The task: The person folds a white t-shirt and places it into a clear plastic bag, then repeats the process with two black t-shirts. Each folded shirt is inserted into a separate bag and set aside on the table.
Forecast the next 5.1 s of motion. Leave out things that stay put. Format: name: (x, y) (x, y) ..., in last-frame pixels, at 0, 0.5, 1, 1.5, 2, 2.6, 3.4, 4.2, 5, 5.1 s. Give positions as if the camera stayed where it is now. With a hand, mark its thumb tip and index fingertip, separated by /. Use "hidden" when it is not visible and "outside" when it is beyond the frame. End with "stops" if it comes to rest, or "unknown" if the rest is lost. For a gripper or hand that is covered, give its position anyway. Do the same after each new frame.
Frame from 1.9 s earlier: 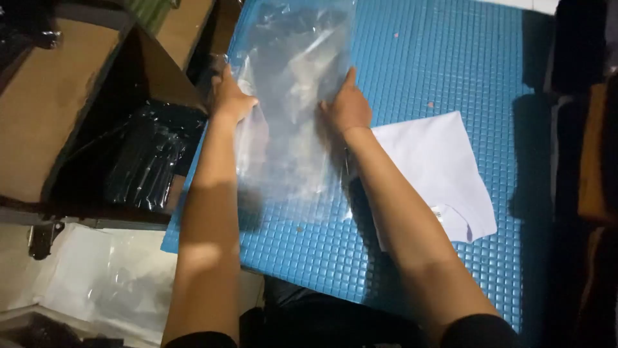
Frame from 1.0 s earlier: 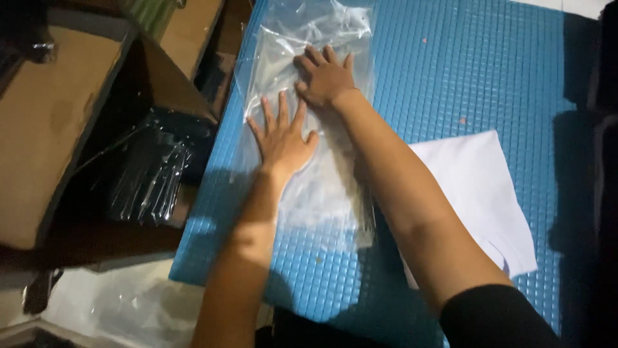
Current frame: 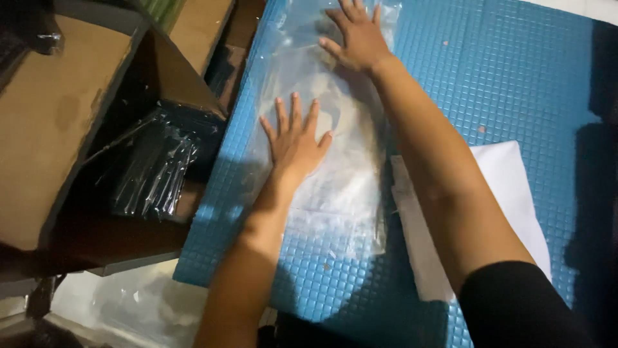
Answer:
folded white t-shirt: (492, 198) (460, 217) (462, 186) (454, 178) (490, 193) (494, 193) (496, 178) (478, 250) (469, 213) (450, 209)
clear plastic bag: hidden hidden (318, 130) (328, 161) (367, 148) (379, 148) (372, 142) (374, 142) (399, 141) (414, 137)
stack of clear plastic bags: (321, 135) (334, 144) (338, 148) stops
left hand: (330, 131)/(314, 101) (302, 147)/(267, 122) (293, 103)/(273, 110) (346, 220)/(340, 176) (381, 243)/(390, 202) (402, 205)/(403, 201) (389, 224)/(395, 214) (384, 188)/(382, 172) (402, 200)/(420, 196) (411, 200)/(433, 192)
right hand: (320, 41)/(326, 13) (421, 229)/(430, 172) (443, 178)/(456, 142) (506, 207)/(551, 205) (554, 225)/(588, 199) (435, 244)/(506, 214) (501, 229)/(515, 197) (555, 309)/(522, 276) (522, 282)/(505, 242) (503, 276)/(491, 238)

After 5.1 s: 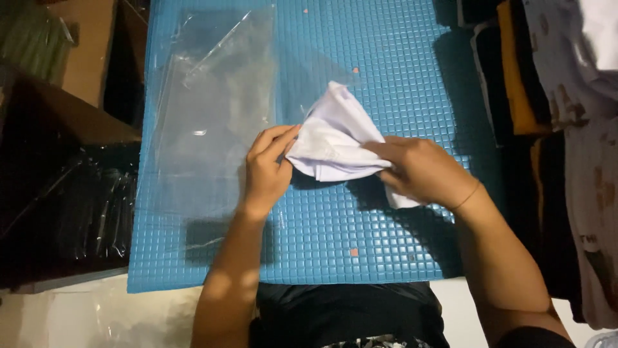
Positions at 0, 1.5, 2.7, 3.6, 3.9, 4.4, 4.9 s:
folded white t-shirt: (343, 143) (315, 118) (319, 113) (348, 110) (355, 124) (353, 123) (329, 120)
clear plastic bag: (263, 87) (233, 69) (272, 69) (327, 84) (331, 93) (360, 118) (373, 135)
left hand: (290, 141)/(301, 128) (325, 161)/(328, 138) (333, 169)/(338, 144) (377, 203)/(380, 147) (292, 113)/(279, 94) (357, 159)/(315, 109) (267, 124)/(311, 102)
right hand: (381, 175)/(363, 149) (346, 163)/(337, 142) (346, 154)/(350, 140) (376, 133)/(371, 126) (377, 118)/(381, 116) (368, 133)/(368, 136) (362, 175)/(355, 132)

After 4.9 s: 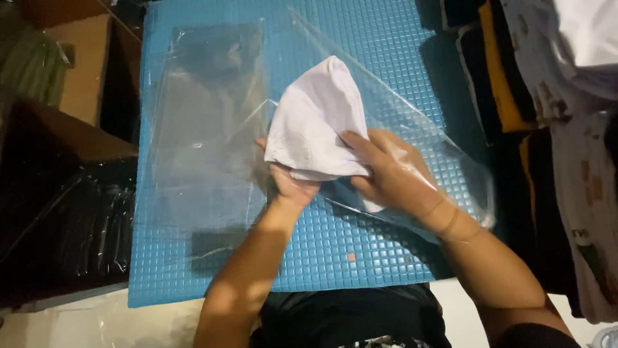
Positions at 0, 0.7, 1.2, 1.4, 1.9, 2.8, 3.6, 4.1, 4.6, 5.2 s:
folded white t-shirt: (319, 128) (332, 117) (340, 161) (344, 151) (357, 164) (373, 172) (371, 169) (372, 172) (373, 173) (375, 181)
clear plastic bag: (362, 140) (378, 148) (377, 173) (379, 170) (395, 172) (400, 190) (388, 184) (389, 188) stops
left hand: (259, 134)/(301, 111) (279, 140)/(308, 118) (211, 120)/(222, 107) (304, 138)/(300, 121) (329, 157)/(328, 129) (345, 158)/(352, 135) (310, 161)/(321, 147) (309, 161)/(321, 150) (306, 155)/(313, 149) (326, 195)/(331, 161)
right hand: (354, 180)/(344, 138) (364, 168)/(361, 125) (357, 136)/(367, 146) (363, 138)/(371, 120) (389, 156)/(356, 146) (402, 244)/(387, 226) (393, 250)/(375, 221) (398, 236)/(385, 223) (381, 248)/(355, 239) (386, 253)/(374, 206)

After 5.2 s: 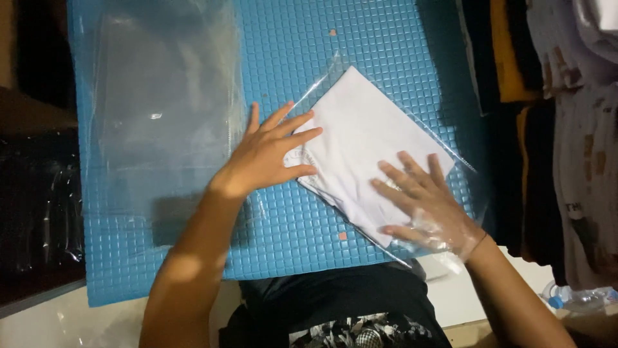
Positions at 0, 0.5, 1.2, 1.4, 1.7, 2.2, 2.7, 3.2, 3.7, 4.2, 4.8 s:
folded white t-shirt: (367, 155) (351, 145) (386, 62) (342, 133) (344, 138) (344, 138) (334, 141) (334, 142) (336, 135) (346, 141) (352, 143)
clear plastic bag: (381, 166) (358, 160) (396, 80) (354, 144) (357, 153) (356, 151) (344, 153) (341, 153) (345, 149) (360, 154) (368, 157)
left hand: (316, 172)/(320, 132) (290, 148)/(297, 121) (294, 177)/(280, 132) (274, 175)/(254, 147) (327, 196)/(320, 161) (312, 182)/(309, 157) (326, 192)/(321, 157) (324, 188)/(316, 154) (389, 223)/(370, 217) (404, 229)/(396, 235) (442, 268)/(403, 243)
right hand: (380, 232)/(368, 183) (505, 221)/(492, 220) (391, 156)/(395, 145) (323, 257)/(326, 199) (415, 220)/(416, 214) (385, 216)/(368, 194) (356, 200)/(361, 162) (347, 176)/(339, 138) (348, 181)/(348, 142) (328, 164)/(337, 112) (322, 160)/(349, 108)

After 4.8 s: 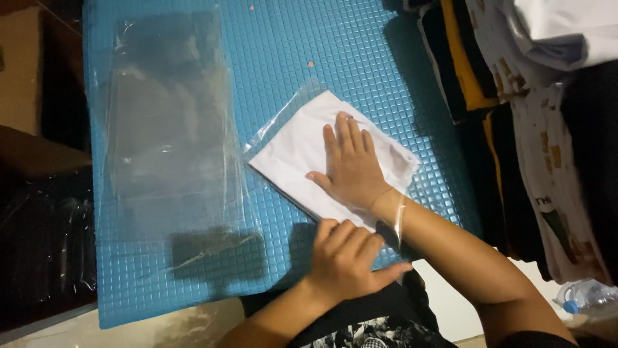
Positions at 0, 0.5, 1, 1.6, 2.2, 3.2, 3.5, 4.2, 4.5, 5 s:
folded white t-shirt: (333, 159) (340, 171) (341, 180) (339, 173) (333, 174) (314, 162) (315, 163) (321, 165) (311, 146) (290, 104)
clear plastic bag: (343, 169) (349, 178) (352, 184) (349, 180) (348, 182) (319, 180) (321, 179) (331, 183) (312, 110) (289, 81)
left hand: (409, 264)/(376, 245) (316, 183)/(297, 150) (325, 192)/(300, 149) (317, 187)/(296, 147) (315, 183)/(293, 144) (302, 214)/(266, 191) (284, 238)/(279, 214) (262, 207)/(267, 199) (154, 43)/(177, 40) (186, 6)/(206, 5)
right hand: (307, 176)/(328, 129) (304, 191)/(307, 136) (310, 200)/(292, 156) (293, 189)/(291, 133) (342, 221)/(332, 174) (403, 261)/(408, 267) (401, 210)/(396, 195) (416, 168)/(416, 170) outside/(485, 6) outside

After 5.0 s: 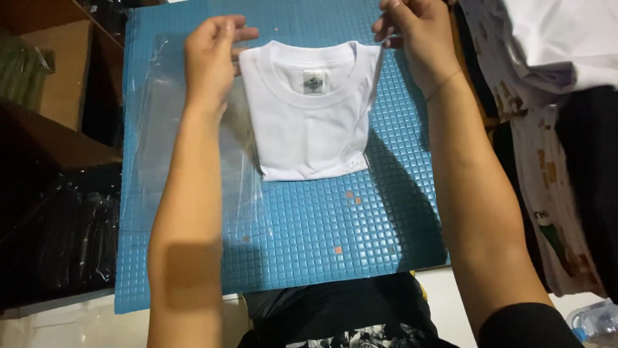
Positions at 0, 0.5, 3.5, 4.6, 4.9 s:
folded white t-shirt: (309, 111) (326, 126) (350, 173) (358, 174) (443, 199)
clear plastic bag: (309, 92) (331, 110) (349, 189) (363, 202) (453, 226)
stack of folded shirts with black top: (570, 193) (570, 193) (556, 197) (317, 54) (317, 54)
left hand: (227, 25)/(243, 24) (322, 142)/(306, 125) (398, 208)/(385, 172) (335, 196)/(324, 173) (446, 254)/(439, 226)
right hand: (386, 4)/(381, 11) (373, 95)/(382, 63) unknown

